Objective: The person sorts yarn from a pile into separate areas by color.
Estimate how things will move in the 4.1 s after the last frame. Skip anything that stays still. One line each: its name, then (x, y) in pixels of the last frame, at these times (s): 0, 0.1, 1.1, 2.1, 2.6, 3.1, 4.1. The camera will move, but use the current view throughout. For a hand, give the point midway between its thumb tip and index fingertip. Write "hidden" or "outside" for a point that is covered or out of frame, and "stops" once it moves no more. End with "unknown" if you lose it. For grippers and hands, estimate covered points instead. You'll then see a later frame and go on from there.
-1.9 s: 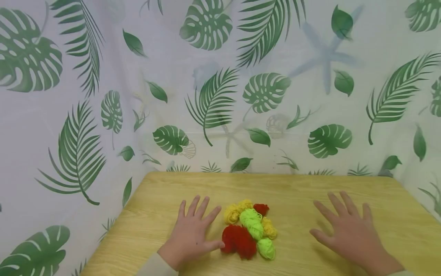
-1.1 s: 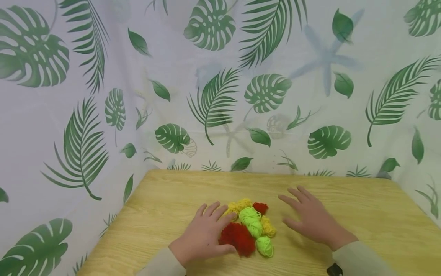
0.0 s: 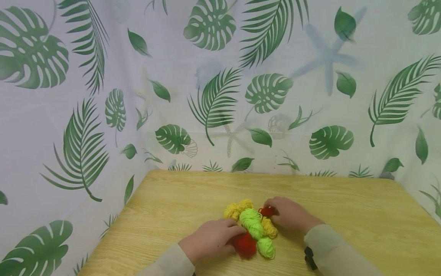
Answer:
small red yarn bundle: (269, 212) (271, 212) (327, 206) (381, 227) stops
large red yarn bundle: (243, 244) (243, 244) (243, 244) (243, 244) (244, 243) (244, 245) (296, 237)
left hand: (247, 232) (247, 232) (246, 232) (245, 232) (246, 231) (246, 229) (292, 220)
right hand: (271, 207) (273, 208) (321, 203) (370, 224) (371, 225) (370, 220) (372, 219)

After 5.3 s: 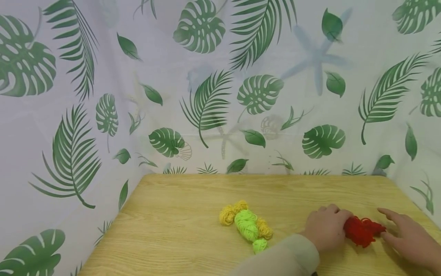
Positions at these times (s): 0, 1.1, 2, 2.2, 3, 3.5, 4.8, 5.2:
large red yarn bundle: (357, 232) (355, 235) (346, 231) stops
small yellow yarn bundle: (264, 228) (264, 228) (264, 228) (264, 228) (264, 228) (267, 234) (268, 206) (263, 195)
left hand: (345, 217) (348, 224) (278, 216) (259, 212) (240, 211) (232, 215) (235, 210) (235, 210)
right hand: (372, 214) (362, 209) (310, 209) (298, 212) (267, 223) (269, 229) (271, 206) (267, 195)

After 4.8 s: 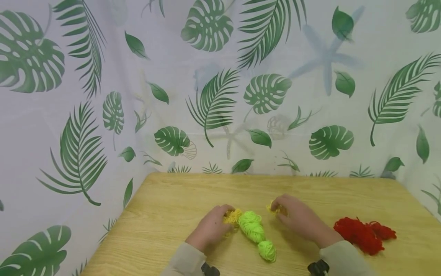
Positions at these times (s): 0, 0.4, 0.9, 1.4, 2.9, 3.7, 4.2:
small yellow yarn bundle: (274, 207) (268, 196) stops
large yellow yarn bundle: (233, 217) (232, 217) (232, 218) (233, 218) (245, 193) (256, 190) (255, 192)
left hand: (240, 211) (240, 210) (240, 210) (240, 210) (251, 187) (259, 184) (258, 184)
right hand: (277, 207) (273, 195) (273, 190) (272, 190) (276, 189) stops

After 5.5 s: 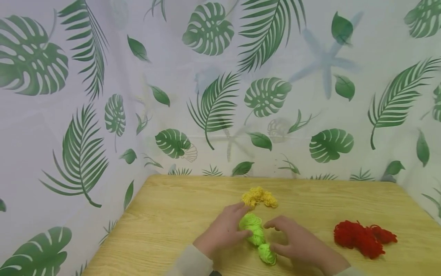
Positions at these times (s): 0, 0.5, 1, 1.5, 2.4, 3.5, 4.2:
large neon green yarn ball: (253, 228) (252, 236) (250, 242) (250, 242) (218, 225) (184, 224) (184, 224)
small neon green yarn ball: (267, 254) (266, 253) (268, 254) (267, 254) (267, 255) (267, 254) (245, 239)
left hand: (256, 213) (259, 228) (256, 236) (257, 237) (228, 219) (196, 216) (197, 214)
right hand: (268, 227) (268, 241) (269, 245) (270, 246) (271, 246) (272, 246) (249, 231)

